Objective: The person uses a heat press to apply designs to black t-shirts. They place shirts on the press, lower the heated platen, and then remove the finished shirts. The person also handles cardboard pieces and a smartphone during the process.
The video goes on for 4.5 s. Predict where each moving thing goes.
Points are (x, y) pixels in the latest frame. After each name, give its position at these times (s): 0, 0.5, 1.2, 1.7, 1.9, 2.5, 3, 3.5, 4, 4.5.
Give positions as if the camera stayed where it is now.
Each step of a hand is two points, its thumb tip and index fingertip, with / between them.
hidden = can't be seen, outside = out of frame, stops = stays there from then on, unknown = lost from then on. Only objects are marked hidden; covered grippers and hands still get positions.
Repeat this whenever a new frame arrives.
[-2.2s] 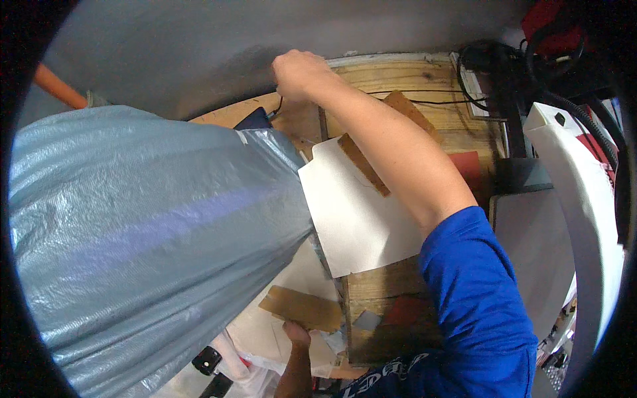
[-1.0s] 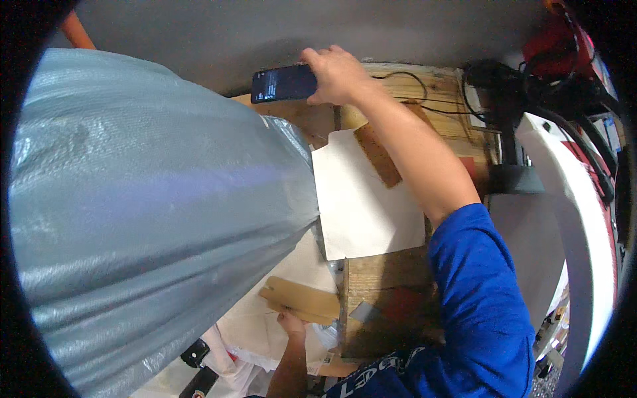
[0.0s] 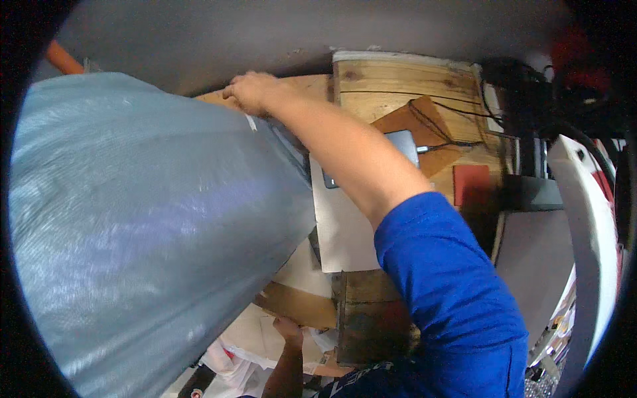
folded cardboard stand: (297, 305) (321, 321) (307, 308) (303, 301) (303, 300) (302, 304) (302, 303) (304, 295) (299, 288) (383, 325)
notched cardboard piece: hidden hidden hidden (281, 84) (295, 73) hidden hidden (367, 78) (425, 329) (426, 376)
narrow cardboard strip: hidden hidden hidden hidden hidden hidden hidden (344, 59) (397, 322) (395, 377)
left hand: (277, 310)/(286, 308) (286, 319)/(289, 317) (285, 312)/(290, 313) (283, 305)/(294, 308) (281, 303)/(296, 307) (284, 308)/(294, 312) (280, 306)/(296, 310) (281, 292)/(299, 298) (286, 292)/(292, 283) (358, 327)/(344, 319)
right hand: (239, 106)/(231, 96) (227, 124)/(218, 118) (245, 121)/(248, 115) (268, 89)/(269, 77) (283, 82)/(283, 74) (276, 101)/(276, 89) (270, 108)/(267, 101) (343, 94)/(349, 91) (407, 336)/(412, 326) (412, 383)/(415, 374)

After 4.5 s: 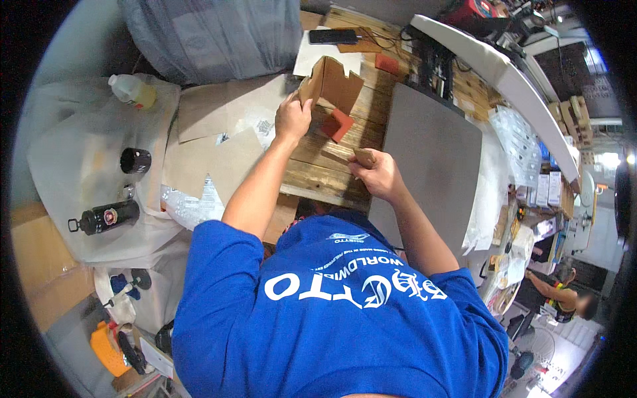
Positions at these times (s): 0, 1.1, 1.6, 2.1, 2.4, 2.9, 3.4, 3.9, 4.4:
folded cardboard stand: (330, 86) (330, 103) (330, 103) (327, 102) (329, 102) (332, 101) (326, 105) (329, 106) (336, 110)
notched cardboard piece: (364, 157) (344, 156) (361, 126) (359, 124) (354, 124) (344, 119) stops
narrow cardboard strip: (336, 157) (333, 146) (285, 77) (306, 86) (308, 87) (316, 90) (314, 90) (312, 90) (337, 87)
left hand: (310, 102)/(300, 104) (331, 156)/(324, 149) (297, 84)/(286, 91) (310, 92)/(302, 98) (312, 93)/(305, 97) (319, 97)/(307, 101) (317, 99)/(307, 108) (320, 94)/(308, 97) (344, 88)/(334, 91)
right hand: (352, 167)/(354, 162) (344, 164)/(352, 144) (355, 130)/(350, 130) (350, 129)/(347, 131) (345, 129)/(341, 131) (333, 123)/(327, 123) (326, 128)/(323, 129) (324, 129)/(320, 130) (320, 129)/(317, 131)

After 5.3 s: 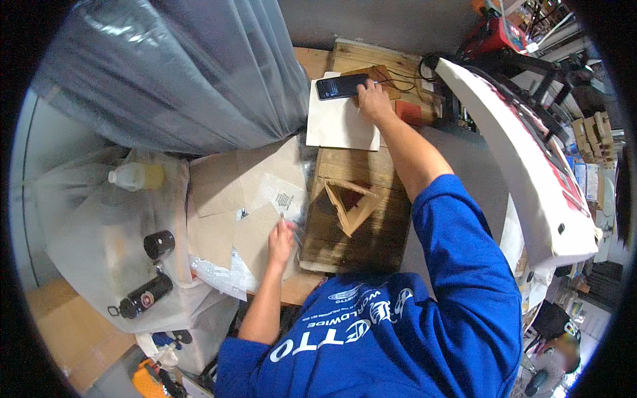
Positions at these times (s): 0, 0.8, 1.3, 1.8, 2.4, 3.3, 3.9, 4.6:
dark smartphone: (342, 87) (339, 72) (349, 63) (354, 71) (372, 74) (391, 132) (389, 142) (332, 145)
folded cardboard stand: (345, 200) (345, 200) (345, 200) (345, 200) (345, 200) (343, 186) (356, 191) (356, 191)
notched cardboard piece: (361, 213) (361, 213) (361, 213) (361, 213) (361, 213) (361, 213) (361, 213) (363, 181)
narrow cardboard strip: (282, 218) (310, 179) (350, 126) (337, 123) (319, 156) (316, 157) (327, 142) hidden
black charging cable: (398, 82) (408, 79) hidden hidden hidden hidden hidden (401, 142)
left hand: (280, 218)/(292, 227) (307, 212)/(305, 222) (340, 128)/(332, 123) (333, 133)/(334, 125) (328, 159)/(325, 148) (323, 159)/(315, 164) (353, 148)/(345, 136) (313, 133)/(320, 142)
right hand: (360, 103)/(360, 89) (354, 103)/(366, 65) (345, 103)/(387, 59) (347, 114)/(393, 65) (359, 116)/(407, 66) (374, 164)/(401, 106) (382, 170)/(414, 118) (361, 177)/(361, 177)

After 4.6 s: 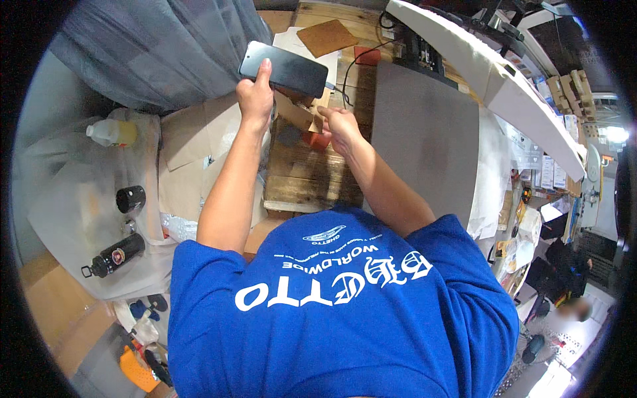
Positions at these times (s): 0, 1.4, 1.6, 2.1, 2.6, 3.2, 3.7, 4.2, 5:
dark smartphone: (284, 69) (273, 78) (274, 81) (278, 90) (280, 95) (286, 90) (281, 89) (269, 77) (271, 83)
notched cardboard piece: (320, 111) (345, 117) (334, 109) (328, 105) (325, 103) (324, 112) (320, 114) (317, 115) (318, 123)
left hand: (266, 61)/(274, 71) (265, 71)/(267, 78) (268, 75)/(269, 82) (272, 86)/(275, 97) (275, 90)/(276, 100) (286, 88)/(281, 103) (277, 85)/(271, 108) (265, 69)/(259, 100) (264, 71)/(264, 103)
right hand: (320, 109)/(321, 111) (343, 117)/(342, 115) (333, 109)/(331, 107) (328, 106)/(325, 104) (324, 103)/(321, 101) (324, 115)/(322, 113) (318, 116)/(319, 115) (316, 118)/(316, 115) (316, 123)/(308, 122)

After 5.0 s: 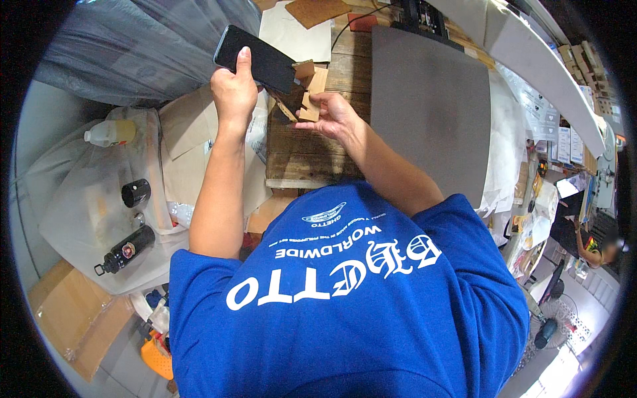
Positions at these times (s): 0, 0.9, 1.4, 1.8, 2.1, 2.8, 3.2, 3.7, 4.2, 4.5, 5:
notched cardboard piece: (313, 95) (314, 96) (314, 96) (315, 96) (315, 97) (314, 99) (313, 99) (315, 99) (303, 106) stops
left hand: (245, 49)/(250, 81) (251, 47)/(252, 79) (243, 44)/(246, 75) (249, 51)/(247, 83) (250, 50)/(245, 84) (254, 62)/(251, 66) (253, 60)/(253, 62) (256, 63)/(257, 61) (259, 62)/(256, 62) (261, 76)/(257, 68) (256, 79)/(276, 91)
right hand: (311, 95)/(304, 95) (307, 98)/(309, 97) (307, 99)/(310, 96) (307, 98)/(309, 95) (307, 99)/(311, 98) (310, 98)/(306, 95) (309, 98)/(305, 95) (308, 97)/(304, 96) (278, 73)/(286, 33) (226, 87)/(226, 36) (241, 78)/(247, 46)

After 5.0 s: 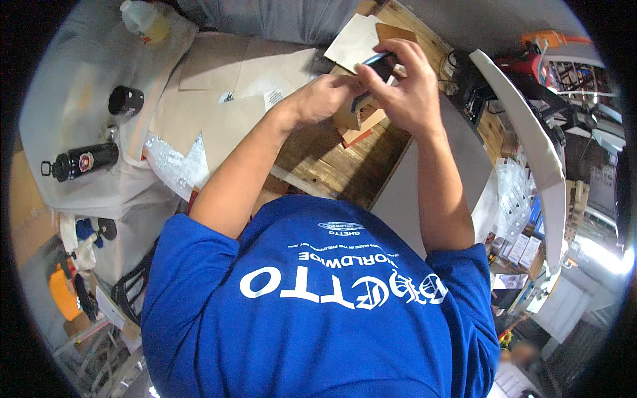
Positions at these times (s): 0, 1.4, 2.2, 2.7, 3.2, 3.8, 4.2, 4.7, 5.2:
dark smartphone: (374, 75) (380, 86) (377, 82) (372, 78) (367, 71) (366, 68) (356, 64) (351, 64) (322, 16)
folded cardboard stand: (352, 112) (352, 112) (352, 112) (352, 112) (352, 112) (352, 112) (363, 108) (360, 108) (332, 65)
notched cardboard piece: (363, 126) (363, 126) (363, 126) (363, 126) (363, 126) (363, 126) (363, 126) (362, 122) (334, 80)
narrow cardboard strip: hidden hidden (352, 113) (351, 115) (369, 108) (386, 102) (382, 94) (373, 98) (347, 55)
black charging cable: hidden (375, 62) (364, 63) (364, 62) (389, 66) (413, 72) (421, 75) (427, 78) (427, 78)
left hand: (360, 78)/(360, 98) (366, 87)/(369, 84) (354, 118)/(351, 113) (352, 116)/(352, 114) (357, 106)/(352, 72) (364, 103)/(365, 80) (355, 98)/(354, 84) (351, 96)/(350, 87) (325, 47)/(310, 52)
right hand: (359, 69)/(379, 48) (384, 88)/(401, 61) (384, 82)/(401, 55) (377, 72)/(394, 42) (361, 60)/(379, 32) (387, 114)/(387, 102) (380, 104)/(382, 95) (373, 105)/(370, 97) (345, 63)/(340, 57)

